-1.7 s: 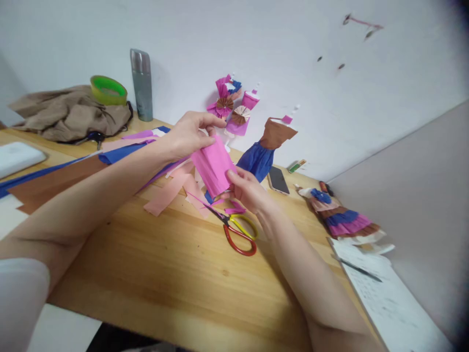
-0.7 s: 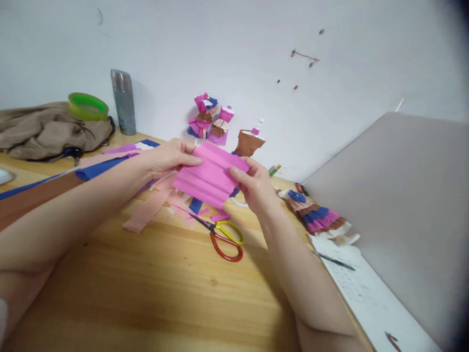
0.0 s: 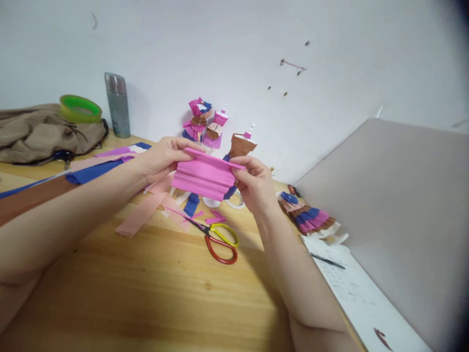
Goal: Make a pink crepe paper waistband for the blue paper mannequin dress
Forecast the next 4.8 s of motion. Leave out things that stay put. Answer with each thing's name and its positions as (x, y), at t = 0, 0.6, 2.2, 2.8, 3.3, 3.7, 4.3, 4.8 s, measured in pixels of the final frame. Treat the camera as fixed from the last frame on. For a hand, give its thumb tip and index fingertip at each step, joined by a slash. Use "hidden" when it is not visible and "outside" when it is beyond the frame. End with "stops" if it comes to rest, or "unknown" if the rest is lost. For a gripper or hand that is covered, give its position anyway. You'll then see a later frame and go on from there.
pleated pink crepe paper piece: (207, 175) (209, 176) (203, 188) (200, 193) (194, 211) (196, 201) (187, 217) (182, 229)
scissors with red and yellow handles: (211, 235) (211, 235) (211, 235) (211, 235) (211, 235) (212, 237) (241, 232) (232, 242)
left hand: (200, 161)/(204, 152) (199, 165)/(205, 155) (204, 167)/(191, 175) unknown
right hand: (229, 171)/(232, 163) (230, 171)/(232, 165) (219, 176)/(223, 179) (217, 182)/(220, 184) (215, 188)/(214, 192) (227, 238)/(219, 240) (245, 239)/(235, 223) (222, 255)/(218, 238)

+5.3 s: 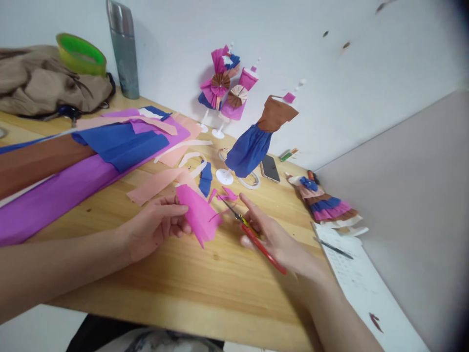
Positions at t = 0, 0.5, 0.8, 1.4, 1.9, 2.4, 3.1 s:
pleated pink crepe paper piece: (199, 213) (173, 182) (174, 187) (177, 193) stops
scissors with red and yellow handles: (248, 228) (232, 254) stops
bunch of small pink paper scraps: (227, 196) (227, 196) (224, 196) (205, 196) (213, 187) (220, 206) (246, 190)
left hand: (195, 210)/(191, 210) (167, 178)/(164, 177) (169, 182)/(162, 183) (173, 187)/(165, 189) (173, 187)/(163, 189) (174, 188)/(167, 191) (175, 189)/(166, 191)
right hand: (236, 237)/(237, 194) (238, 246)/(223, 222) (225, 208)/(223, 200) (200, 202)/(196, 197) (207, 191)/(213, 196) (217, 217)/(215, 214) (234, 197)/(244, 200)

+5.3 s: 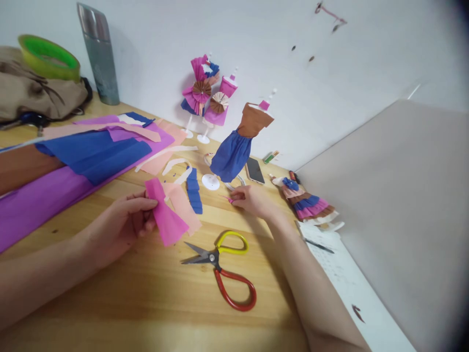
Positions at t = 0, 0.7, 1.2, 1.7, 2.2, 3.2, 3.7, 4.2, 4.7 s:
pleated pink crepe paper piece: (166, 213) (168, 214) (171, 219) (173, 218) (172, 220) (171, 215) (166, 192) (163, 188) (159, 185)
bunch of small pink paper scraps: (232, 199) (247, 185) (249, 187) (243, 213) (248, 188) (238, 197) (238, 197) (241, 187) (233, 184)
left hand: (165, 204)/(153, 213) (166, 206)/(151, 217) (167, 209)/(155, 218) (168, 210)/(157, 218) (166, 210)/(158, 213) (162, 204)/(154, 208) (162, 198)/(154, 193) unknown
right hand: (234, 202)/(233, 203) (243, 185)/(247, 185) (246, 176)/(250, 186) (246, 218)/(250, 219) (246, 181)/(247, 186) (261, 170)/(256, 165) (246, 211)/(247, 215) (240, 188)/(241, 189) (232, 231)/(232, 233)

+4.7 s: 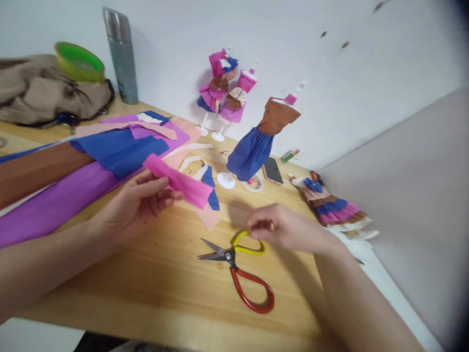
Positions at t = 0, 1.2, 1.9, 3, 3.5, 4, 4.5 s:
pleated pink crepe paper piece: (178, 181) (184, 199) (181, 203) (181, 207) stops
scissors with red and yellow handles: (236, 259) hidden (210, 221) stops
left hand: (171, 184)/(168, 179) (185, 195)/(174, 197) (187, 205)/(179, 206) (190, 211)/(184, 211) stops

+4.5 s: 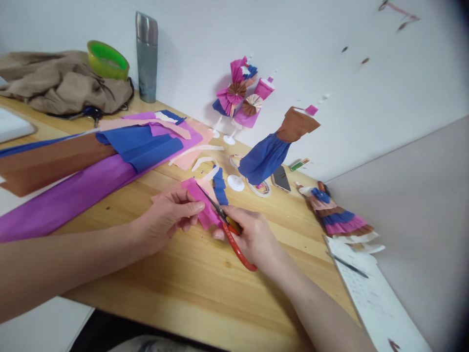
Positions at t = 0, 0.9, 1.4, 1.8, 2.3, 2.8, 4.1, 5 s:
left hand: (212, 208)/(202, 210) (214, 211)/(205, 220) (216, 218)/(205, 226) (217, 219)/(205, 226) (216, 218)/(206, 226) (216, 218)/(205, 226) (216, 220)/(206, 227) (205, 196)/(193, 200)
right hand: (207, 231)/(208, 213) (207, 246)/(216, 232) (205, 246)/(212, 226) (203, 245)/(211, 223) (204, 244)/(217, 227) (206, 240)/(215, 225) (208, 230)/(222, 228) (202, 235)/(219, 222)

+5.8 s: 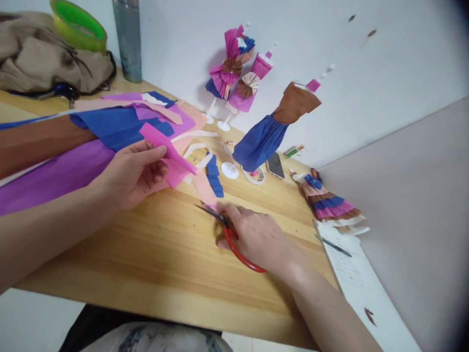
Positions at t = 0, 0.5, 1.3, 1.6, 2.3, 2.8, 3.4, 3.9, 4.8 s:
pleated pink crepe paper piece: (169, 154) (168, 152) (175, 166) (176, 167) (175, 168) (167, 147) (163, 144) (168, 151) (161, 139)
scissors with red and yellow handles: (229, 227) (238, 215) stops
thin pink paper trimming: (207, 201) (207, 201) (207, 201) (199, 204) (210, 216) (210, 216) (221, 205) (266, 172) (263, 168)
short peach crepe paper strip: (206, 194) (206, 194) (206, 194) (204, 202) (213, 215) stops
left hand: (168, 151)/(163, 151) (167, 147)/(162, 148) (175, 159)/(171, 160) (177, 161)/(169, 162) (175, 158)/(170, 158) (164, 144)/(158, 146) (160, 139)/(156, 141) (164, 145)/(160, 148) (155, 135)/(153, 137)
right hand: (224, 237)/(219, 211) (230, 234)/(234, 214) (218, 205)/(217, 203) (202, 202)/(200, 204) (217, 206)/(219, 215) (221, 206)/(224, 210) (222, 205)/(224, 211) (266, 160)/(268, 169) (265, 163)/(261, 163)

